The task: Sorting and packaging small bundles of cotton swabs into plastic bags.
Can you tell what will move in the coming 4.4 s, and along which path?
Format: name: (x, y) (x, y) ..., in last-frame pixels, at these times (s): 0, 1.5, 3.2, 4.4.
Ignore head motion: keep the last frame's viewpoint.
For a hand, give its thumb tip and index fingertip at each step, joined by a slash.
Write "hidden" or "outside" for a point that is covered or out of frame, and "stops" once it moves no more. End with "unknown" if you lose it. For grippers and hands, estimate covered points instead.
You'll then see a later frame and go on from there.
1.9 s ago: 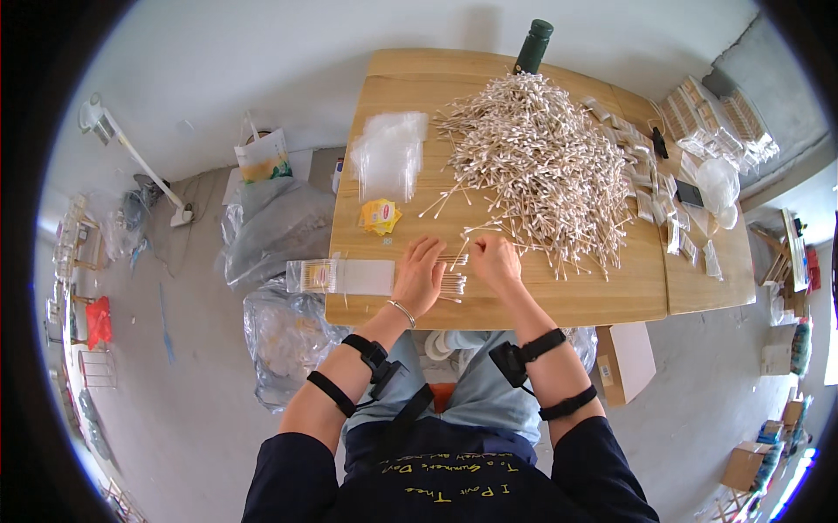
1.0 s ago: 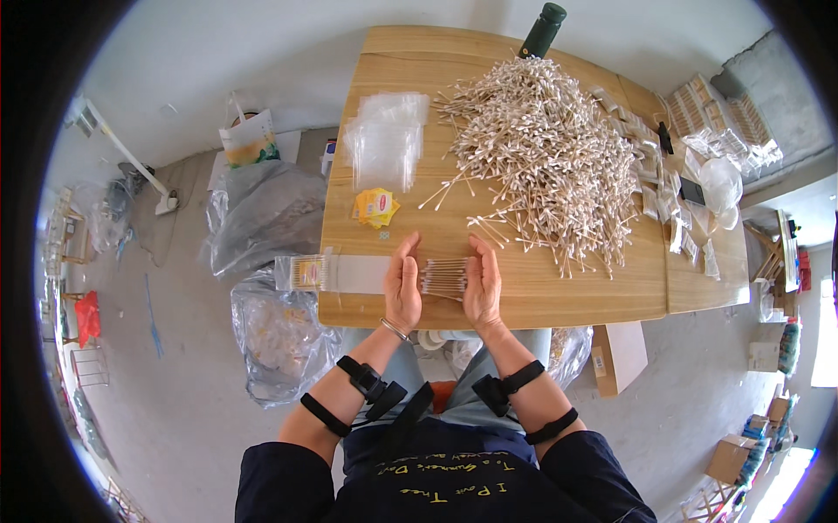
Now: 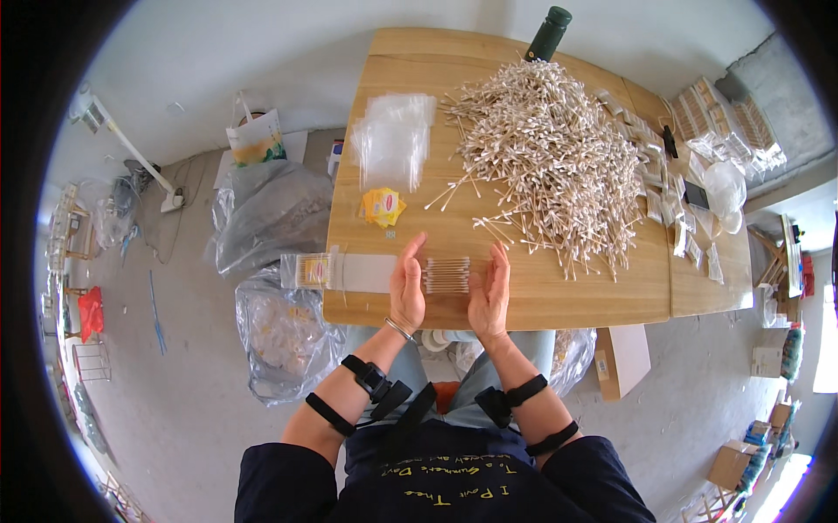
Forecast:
single cotton swab: hidden hidden (443, 256) (560, 326)
left hand: (409, 259)/(420, 236) (412, 257)/(420, 235) (412, 265)/(412, 242) (564, 318)/(564, 313)
right hand: (466, 276)/(487, 244) (482, 260)/(482, 250) (462, 261)/(461, 253) (557, 332)/(564, 331)

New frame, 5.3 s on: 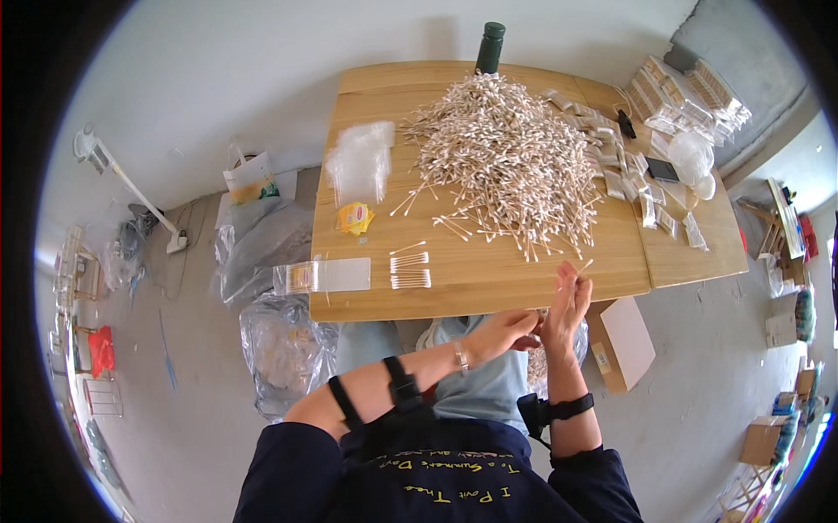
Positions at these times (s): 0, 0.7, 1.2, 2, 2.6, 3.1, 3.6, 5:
left hand: (533, 318)/(543, 319) (388, 258)/(387, 241) (389, 256)/(393, 240) (417, 276)/(418, 257) (373, 261)/(384, 243) (367, 262)/(382, 243) (398, 299)/(392, 275) (419, 313)/(399, 279)
right hand: (566, 273)/(562, 270) (428, 258)/(425, 247) (436, 249)/(434, 236) (526, 306)/(563, 287) (435, 259)/(441, 238) (403, 298)/(424, 254) (393, 322)/(416, 260) (406, 314)/(415, 261)

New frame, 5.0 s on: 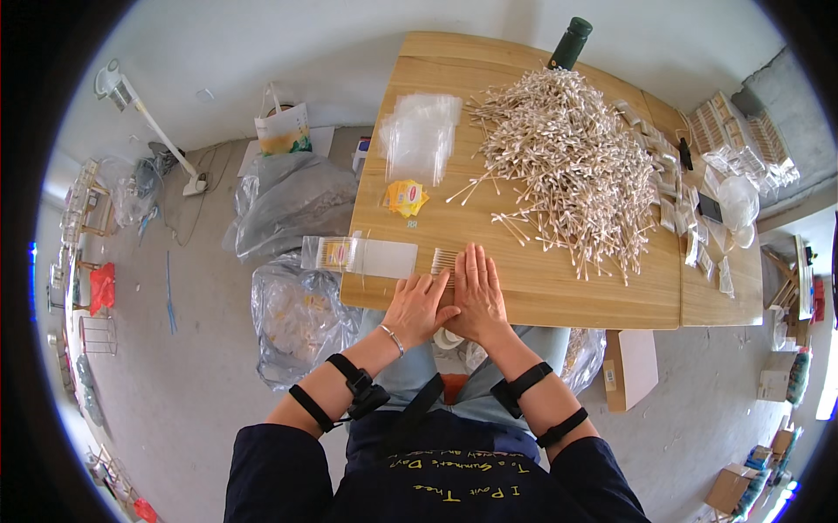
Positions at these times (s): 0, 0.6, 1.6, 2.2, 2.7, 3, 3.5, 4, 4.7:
first bundle of cotton swabs: (452, 268) (452, 268) (454, 268) (454, 268) (453, 271) (448, 274) (404, 259) (387, 258) (385, 258)
left hand: (462, 311)/(445, 269) (463, 302)/(446, 263) (459, 293)/(447, 258) (445, 284)/(446, 251) (440, 276)/(434, 246) (430, 256)/(428, 233) (379, 234)/(391, 217) (363, 241)/(375, 224) (360, 242)/(374, 222)

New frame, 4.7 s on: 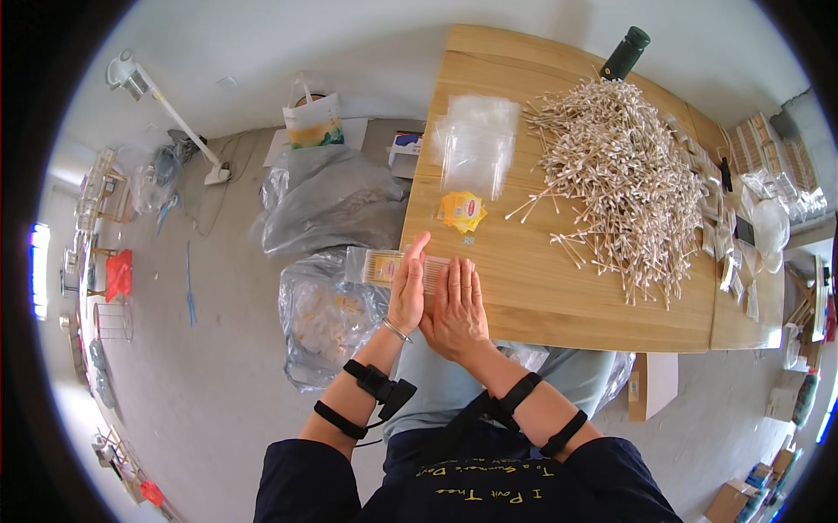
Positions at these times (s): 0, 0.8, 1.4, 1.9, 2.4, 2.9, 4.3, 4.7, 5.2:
first bundle of cotton swabs: (437, 275) (413, 270) (395, 270) (388, 266) stops
second bundle of cotton swabs: hidden hidden hidden hidden (565, 237) (563, 277) (548, 279) (546, 277) (537, 278)
left hand: (413, 258)/(424, 234) (373, 248)/(384, 234) (351, 247)/(381, 229) (354, 243)/(383, 231) (478, 246)/(479, 226) (526, 219)/(525, 216) (526, 290)/(527, 266) (523, 284)/(524, 274) (527, 287)/(532, 270)
right hand: (421, 311)/(446, 269) (395, 309)/(420, 260) (416, 258)/(437, 224) (381, 264)/(406, 226) (558, 253)/(561, 231) (561, 283)/(564, 277) (565, 291)/(575, 269) (565, 284)/(568, 272) (545, 284)/(544, 274)

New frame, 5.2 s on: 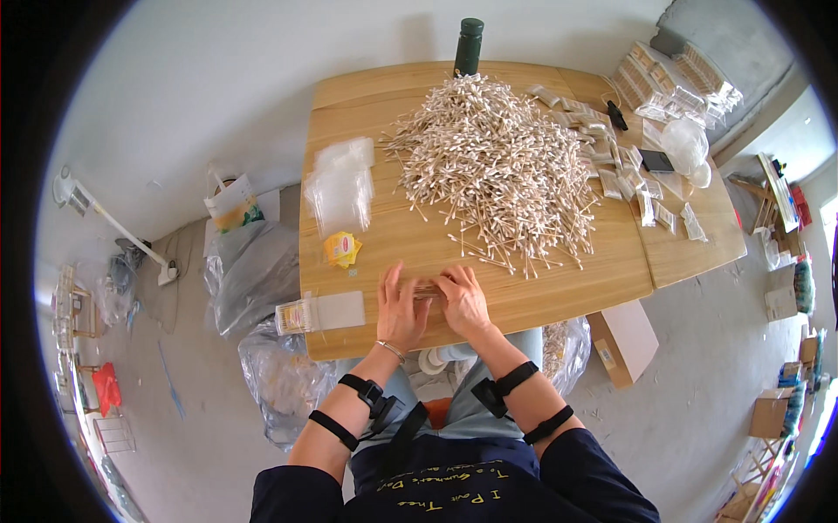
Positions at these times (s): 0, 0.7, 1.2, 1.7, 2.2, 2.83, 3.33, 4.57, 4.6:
left hand: (423, 298)/(421, 282) (451, 250)/(456, 231) (421, 274)/(421, 268) (430, 305)/(424, 282) (449, 301)/(430, 258) (438, 309)/(431, 278) (424, 295)/(413, 267) (401, 304)/(374, 274) (395, 302)/(370, 274)
right hand: (442, 290)/(437, 282) (470, 277)/(468, 270) (477, 273)/(476, 267) (449, 279)/(447, 271) (481, 281)/(485, 263) (443, 274)/(443, 269) (442, 269)/(438, 254) (455, 298)/(455, 266) (452, 299)/(452, 267)

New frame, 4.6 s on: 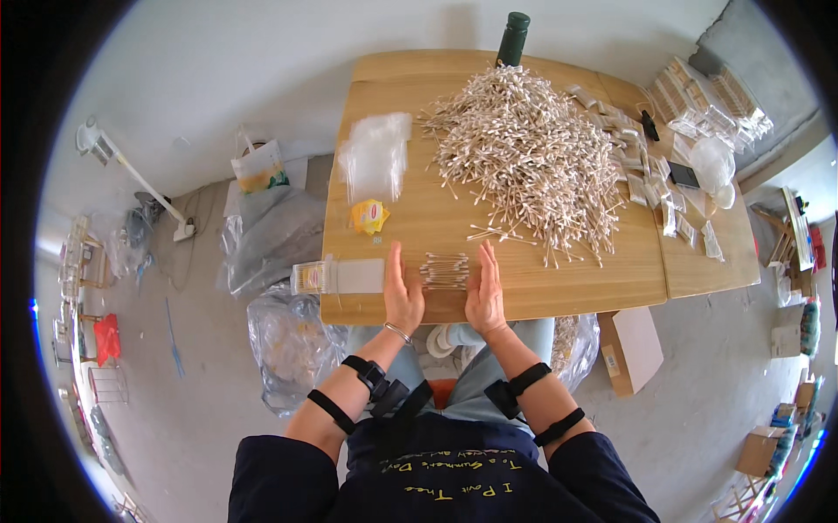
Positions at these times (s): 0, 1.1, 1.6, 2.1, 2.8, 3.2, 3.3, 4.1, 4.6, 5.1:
single cotton swab: hidden hidden hidden hidden hidden hidden hidden hidden (438, 259) (455, 272)
left hand: (419, 274)/(398, 243) (410, 271)/(409, 246) (411, 269)/(409, 248) (414, 270)/(410, 250) (449, 277)/(423, 236) (411, 261)/(411, 239) (405, 261)/(408, 239) (411, 259)/(410, 239) (421, 257)/(422, 246) (453, 277)/(457, 276)
right hand: (476, 279)/(480, 246) (461, 298)/(459, 283) (455, 282)/(456, 275) (478, 271)/(480, 266) (512, 282)/(514, 269) (465, 258)/(467, 241) (466, 256)/(470, 238) (453, 265)/(450, 261) (454, 262)/(455, 255) (454, 290)/(457, 290)

